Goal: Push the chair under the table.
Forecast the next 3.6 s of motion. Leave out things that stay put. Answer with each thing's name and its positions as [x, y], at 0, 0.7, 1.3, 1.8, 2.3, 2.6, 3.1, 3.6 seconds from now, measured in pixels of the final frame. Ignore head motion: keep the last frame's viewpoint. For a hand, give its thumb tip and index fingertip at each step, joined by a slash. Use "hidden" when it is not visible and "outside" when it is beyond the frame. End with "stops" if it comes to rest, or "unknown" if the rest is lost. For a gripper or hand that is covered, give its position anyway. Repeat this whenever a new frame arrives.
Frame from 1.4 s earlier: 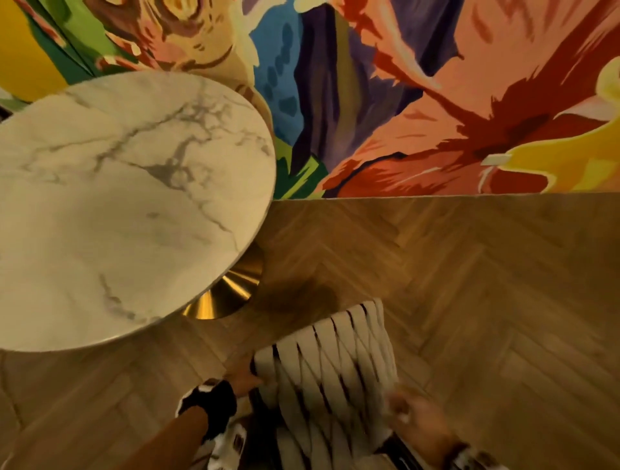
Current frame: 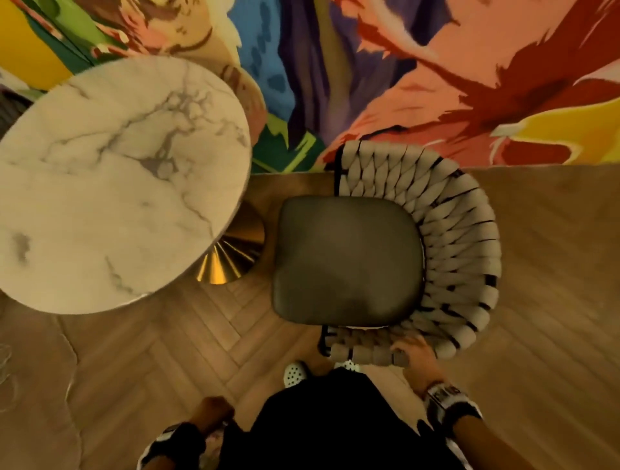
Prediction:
woven armchair with dark seat cushion: [387, 254] [374, 230] [343, 195] [331, 177] [339, 173] [333, 169] [324, 164] [324, 174]
left hand: [230, 413]/[231, 424] [181, 419]/[183, 428] [171, 358]/[173, 372] [193, 305]/[195, 311] [205, 309]/[211, 315] unknown
right hand: [406, 360]/[390, 354] [455, 264]/[455, 272] [417, 222]/[417, 226] [410, 226]/[413, 226] [427, 171]/[423, 176] unknown

